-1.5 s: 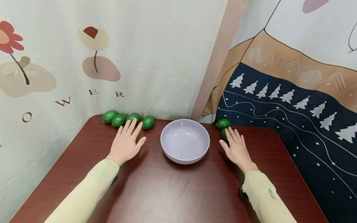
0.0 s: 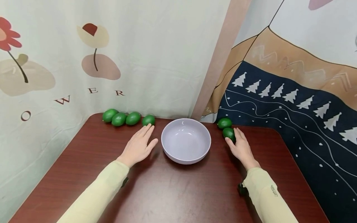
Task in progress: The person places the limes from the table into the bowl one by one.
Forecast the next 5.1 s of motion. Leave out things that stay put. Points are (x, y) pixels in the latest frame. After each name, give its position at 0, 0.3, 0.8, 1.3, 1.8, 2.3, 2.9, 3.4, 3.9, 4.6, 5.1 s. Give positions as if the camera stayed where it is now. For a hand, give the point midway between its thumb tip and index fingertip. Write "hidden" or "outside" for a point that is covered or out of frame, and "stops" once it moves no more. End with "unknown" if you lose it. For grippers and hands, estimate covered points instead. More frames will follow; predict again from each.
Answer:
left hand: (150, 133) (153, 134) (155, 135) (157, 134) stops

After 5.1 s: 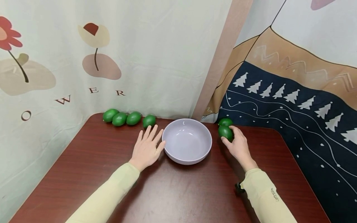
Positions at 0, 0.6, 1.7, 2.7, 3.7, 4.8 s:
green lime: (225, 133) (222, 132) (214, 132) (204, 135) (190, 144) (187, 150)
right hand: (222, 132) (219, 131) (209, 132) (199, 135) (185, 144) (180, 150)

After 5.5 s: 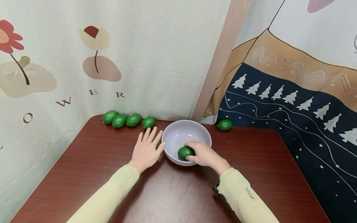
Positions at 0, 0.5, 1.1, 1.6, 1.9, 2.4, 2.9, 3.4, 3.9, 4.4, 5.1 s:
right hand: (180, 153) (180, 153) (180, 153) (181, 151) (183, 149) (193, 143) (201, 138) (208, 134) (213, 132) (217, 129) (222, 126)

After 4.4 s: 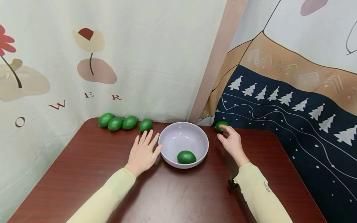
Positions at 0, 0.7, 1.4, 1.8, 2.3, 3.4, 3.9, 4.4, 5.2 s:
right hand: (214, 130) (219, 128) (220, 124) (219, 124) (218, 124) (218, 126) (217, 126) (217, 125) (212, 124)

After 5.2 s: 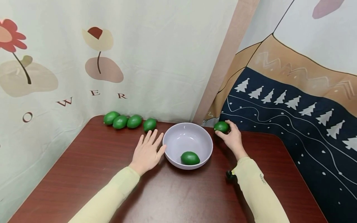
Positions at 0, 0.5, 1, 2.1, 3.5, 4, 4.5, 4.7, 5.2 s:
green lime: (222, 127) (218, 128) (212, 130) (196, 137) (182, 145) (179, 148) (177, 150) stops
right hand: (217, 126) (213, 127) (207, 129) (191, 136) (176, 145) (173, 148) (170, 150) stops

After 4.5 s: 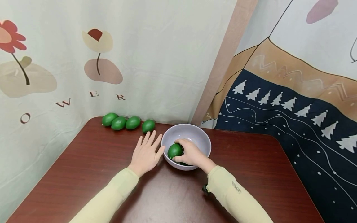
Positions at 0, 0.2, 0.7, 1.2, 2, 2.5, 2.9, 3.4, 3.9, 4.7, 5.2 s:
right hand: (168, 151) (168, 151) (168, 153) (168, 153) (169, 151) (173, 147) (179, 144) (187, 140) (195, 138) (204, 141) (205, 144)

